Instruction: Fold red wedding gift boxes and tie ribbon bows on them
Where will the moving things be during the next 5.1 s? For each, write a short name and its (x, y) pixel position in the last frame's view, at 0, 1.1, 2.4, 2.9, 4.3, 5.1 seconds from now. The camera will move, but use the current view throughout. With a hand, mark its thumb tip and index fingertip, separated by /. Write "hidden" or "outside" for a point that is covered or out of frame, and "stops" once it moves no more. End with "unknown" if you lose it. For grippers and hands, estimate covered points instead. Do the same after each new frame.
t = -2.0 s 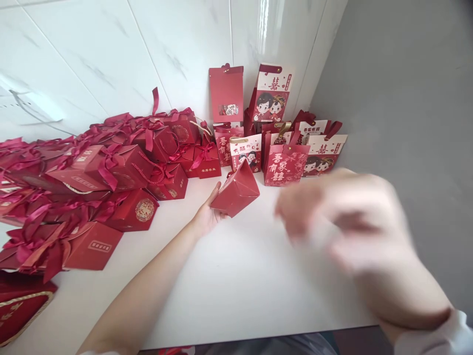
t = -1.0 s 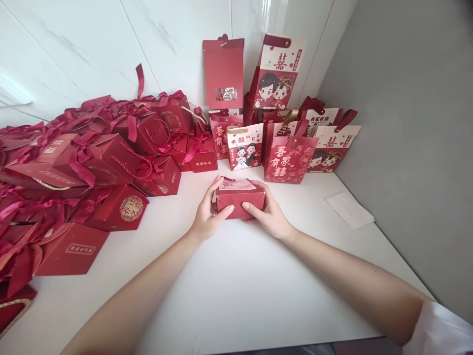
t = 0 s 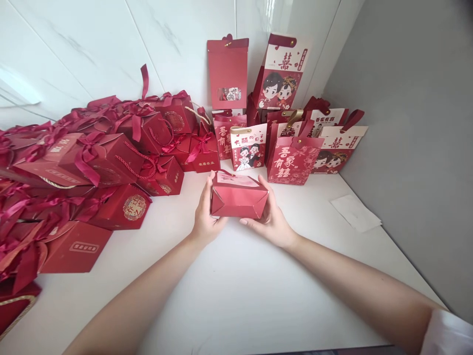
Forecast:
red gift box with pink bride-and-groom picture: (239, 196) (242, 195) (233, 196) (238, 195) (230, 190) (226, 195)
left hand: (234, 210)/(207, 177) (232, 212)/(223, 184) (212, 188)/(211, 203) (226, 203)/(220, 190) (237, 215)/(237, 194) (212, 192)/(242, 190)
right hand: (244, 219)/(258, 177) (250, 214)/(261, 183) (247, 220)/(250, 187) (254, 208)/(251, 184) (254, 216)/(249, 203) (243, 216)/(248, 188)

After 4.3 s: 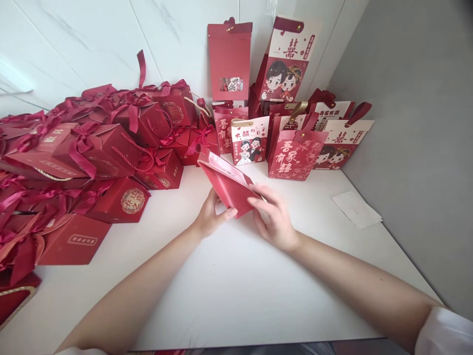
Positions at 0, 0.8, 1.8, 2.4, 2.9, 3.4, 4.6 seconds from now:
red gift box with pink bride-and-groom picture: (230, 184) (225, 189) (232, 192) (236, 195) (235, 196) (232, 180) (240, 177)
left hand: (236, 210)/(237, 189) (211, 186)/(242, 184) (216, 189)/(244, 183) (220, 191)/(249, 186) (220, 192)/(248, 187) (219, 192)/(244, 187) (238, 207)/(229, 176)
right hand: (254, 211)/(250, 198) (243, 211)/(248, 182) (245, 213)/(241, 200) (243, 216)/(239, 200) (243, 216)/(251, 188) (248, 210)/(237, 201) (257, 193)/(244, 178)

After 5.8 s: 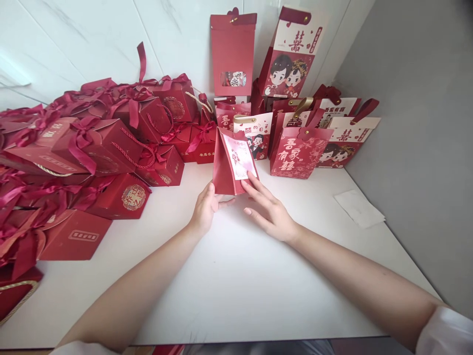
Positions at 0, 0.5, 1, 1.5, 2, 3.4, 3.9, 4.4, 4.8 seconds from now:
red gift box with pink bride-and-groom picture: (234, 164) (229, 169) (231, 172) (232, 172) (244, 160) (241, 184) (240, 185) (236, 188) (244, 172)
left hand: (213, 184)/(226, 172) (216, 188)/(219, 174) (208, 181)/(225, 173) (211, 182)/(221, 169) (226, 188)/(215, 169) (226, 190)/(225, 183) (226, 191)/(225, 183) (224, 198)/(225, 189) (217, 187)/(216, 173)
right hand: (248, 210)/(243, 181) (252, 197)/(258, 172) (251, 200)/(247, 177) (251, 201)/(245, 180) (251, 201)/(269, 165) unknown

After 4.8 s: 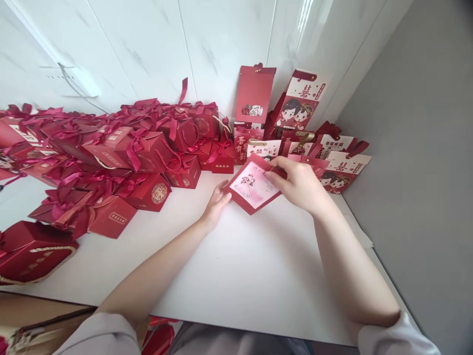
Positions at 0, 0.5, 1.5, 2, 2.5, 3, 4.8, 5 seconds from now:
red gift box with pink bride-and-groom picture: (254, 184) (224, 173) hidden hidden hidden outside hidden hidden
left hand: (231, 194)/(230, 182) (193, 172)/(211, 166) unknown
right hand: (268, 174)/(268, 176) (248, 180)/(248, 162) outside/(99, 351) outside outside outside outside outside

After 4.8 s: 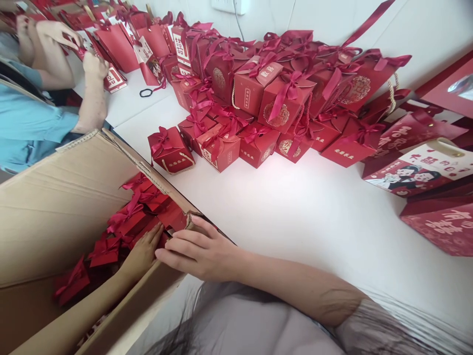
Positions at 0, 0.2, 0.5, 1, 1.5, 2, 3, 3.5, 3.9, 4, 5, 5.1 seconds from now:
red hexagonal gift box with ribbon bow and cord handle: (285, 103) (285, 103) (285, 103) (285, 103) (285, 103) (285, 103) (285, 103) (291, 92) (332, 103) (355, 140) (349, 205) (350, 206)
right hand: (181, 258)/(159, 254) (183, 258)/(157, 252) (188, 262)/(166, 255) (246, 296)/(215, 297) (307, 243)/(293, 232) outside outside outside (433, 198)/(445, 164) (412, 200)/(430, 158) (408, 204)/(402, 203) (407, 204)/(401, 199)

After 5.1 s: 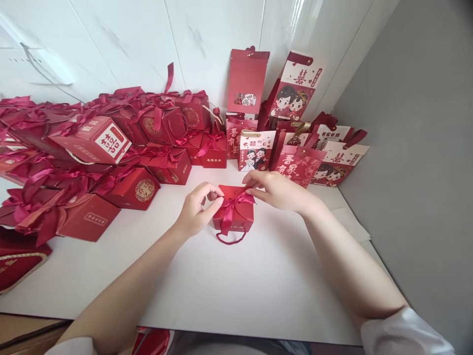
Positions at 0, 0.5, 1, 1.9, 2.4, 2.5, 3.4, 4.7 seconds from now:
red hexagonal gift box with ribbon bow and cord handle: (234, 209) (235, 211) (218, 210) (223, 220) stops
left hand: (220, 198)/(222, 198) (227, 212)/(218, 210) (219, 203)/(209, 209) (226, 213)/(222, 213) (226, 215)/(222, 213) (226, 216)/(223, 213) (230, 213)/(222, 213) (226, 216)/(228, 210)
right hand: (250, 191)/(246, 188) (245, 194)/(242, 194) (219, 226)/(216, 226) (252, 241)/(247, 249) (248, 215)/(250, 215) (247, 215)/(247, 215) (240, 247)/(242, 262) (262, 224)/(264, 206)

